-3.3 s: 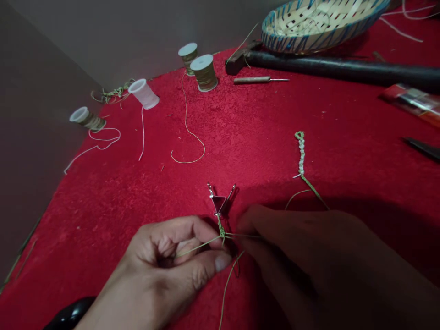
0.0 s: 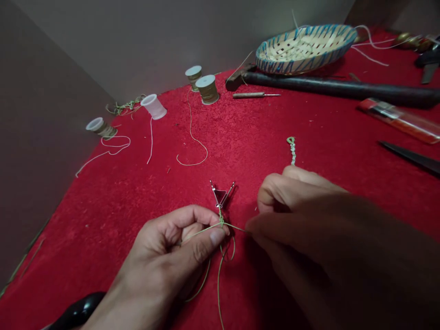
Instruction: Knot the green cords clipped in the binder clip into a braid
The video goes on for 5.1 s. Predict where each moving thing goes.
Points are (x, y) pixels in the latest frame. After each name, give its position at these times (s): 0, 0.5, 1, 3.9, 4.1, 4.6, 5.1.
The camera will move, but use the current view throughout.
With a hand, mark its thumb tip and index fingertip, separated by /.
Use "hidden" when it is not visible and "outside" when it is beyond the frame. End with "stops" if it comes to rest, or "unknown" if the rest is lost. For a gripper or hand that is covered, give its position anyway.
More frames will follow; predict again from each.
left hand: (235, 226)/(222, 235) (239, 229)/(225, 246) (233, 234)/(225, 253) (225, 238)/(215, 260) (222, 228)/(211, 233) (234, 224)/(221, 235) (235, 229)/(224, 249)

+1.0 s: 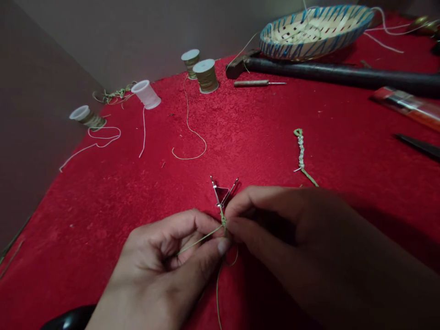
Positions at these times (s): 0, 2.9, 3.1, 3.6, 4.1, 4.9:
left hand: (236, 236)/(226, 256) (227, 240)/(214, 262) (223, 229)/(210, 233) (238, 226)/(222, 236) (238, 230)/(225, 252) (231, 241)/(223, 255)
right hand: (235, 213)/(245, 259) (239, 224)/(228, 257) (230, 240)/(232, 265) (226, 252)/(241, 271) (228, 246)/(214, 235) (245, 272)/(231, 254)

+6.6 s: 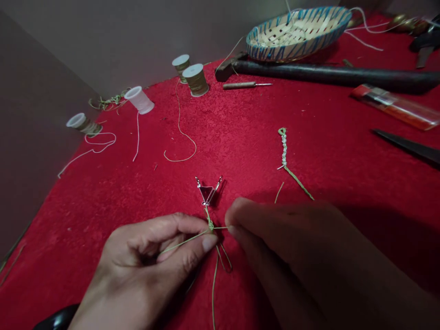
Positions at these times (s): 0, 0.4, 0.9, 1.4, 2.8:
green cords being braided: (212, 227) (213, 229) (214, 235) (207, 240) (211, 229)
left hand: (215, 240)/(205, 236) (212, 239)/(204, 241) (231, 247)/(216, 252) (236, 254)/(215, 250) (228, 247)/(214, 252)
right hand: (239, 267)/(219, 246) (241, 224)/(226, 236) (229, 258)/(231, 282) (195, 247)/(222, 252) (206, 238)/(212, 239)

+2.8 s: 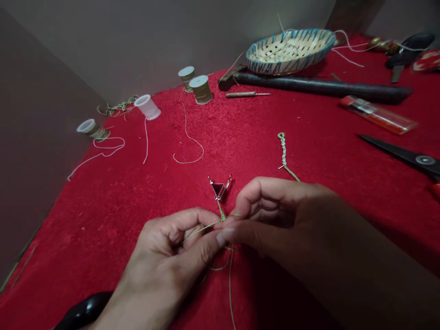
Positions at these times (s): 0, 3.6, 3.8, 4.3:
green cords being braided: (224, 221) (227, 227) (224, 226) (227, 230)

